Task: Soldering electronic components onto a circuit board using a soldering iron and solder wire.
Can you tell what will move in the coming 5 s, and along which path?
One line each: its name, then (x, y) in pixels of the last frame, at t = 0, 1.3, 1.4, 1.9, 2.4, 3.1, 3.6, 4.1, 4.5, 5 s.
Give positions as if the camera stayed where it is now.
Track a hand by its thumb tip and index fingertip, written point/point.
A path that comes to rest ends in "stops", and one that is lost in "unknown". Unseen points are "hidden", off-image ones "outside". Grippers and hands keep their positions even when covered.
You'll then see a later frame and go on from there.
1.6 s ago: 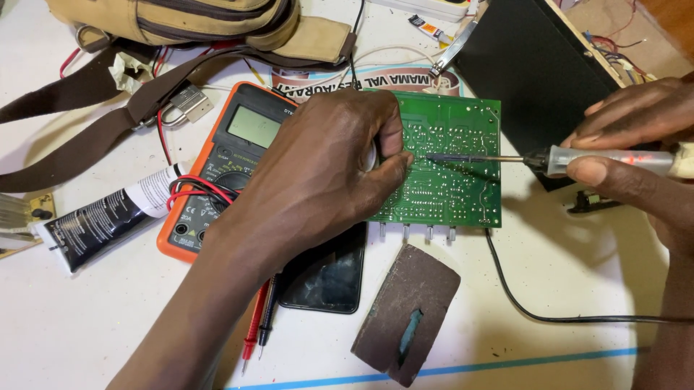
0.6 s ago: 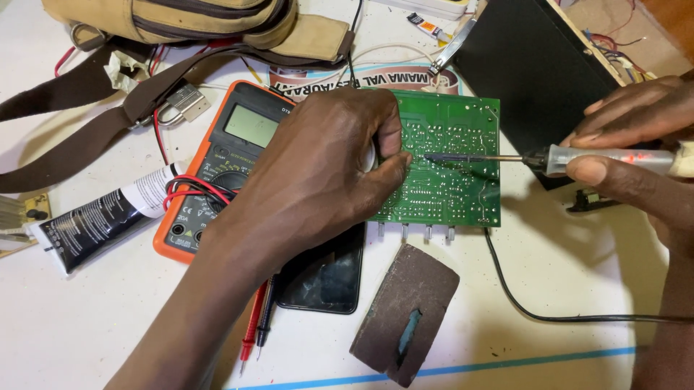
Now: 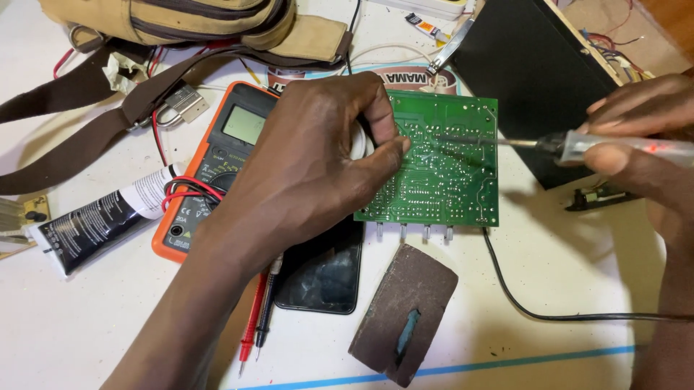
soldering iron: (580, 147) (662, 126) (669, 108) (551, 225) (558, 241) (610, 193) (595, 190) stops
green circuit board: (426, 159) (455, 161) (459, 160) (445, 161) (402, 139) (388, 129) (387, 135) stops
left hand: (396, 148)/(383, 157) (500, 123)/(466, 131) (498, 123)/(464, 130) (436, 147)/(410, 144) (405, 86)/(395, 84) (403, 157)/(407, 163) stops
right hand: (598, 150)/(605, 128) (676, 118)/outside (690, 81)/(688, 88) (528, 240)/(520, 203) (541, 274)/(556, 225) (645, 207)/(626, 175) (623, 203)/(604, 174) stops

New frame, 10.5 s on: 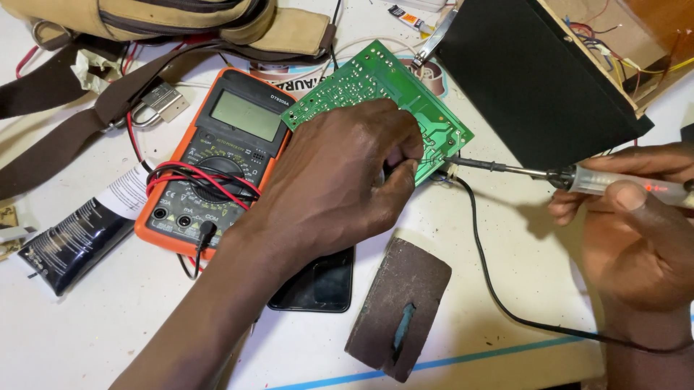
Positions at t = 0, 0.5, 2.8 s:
left hand: (395, 172)/(406, 167) (395, 172)/(404, 172) (302, 146)/(242, 31)
right hand: (622, 189)/(599, 163) (612, 189)/(589, 165) (545, 200)/(554, 171)

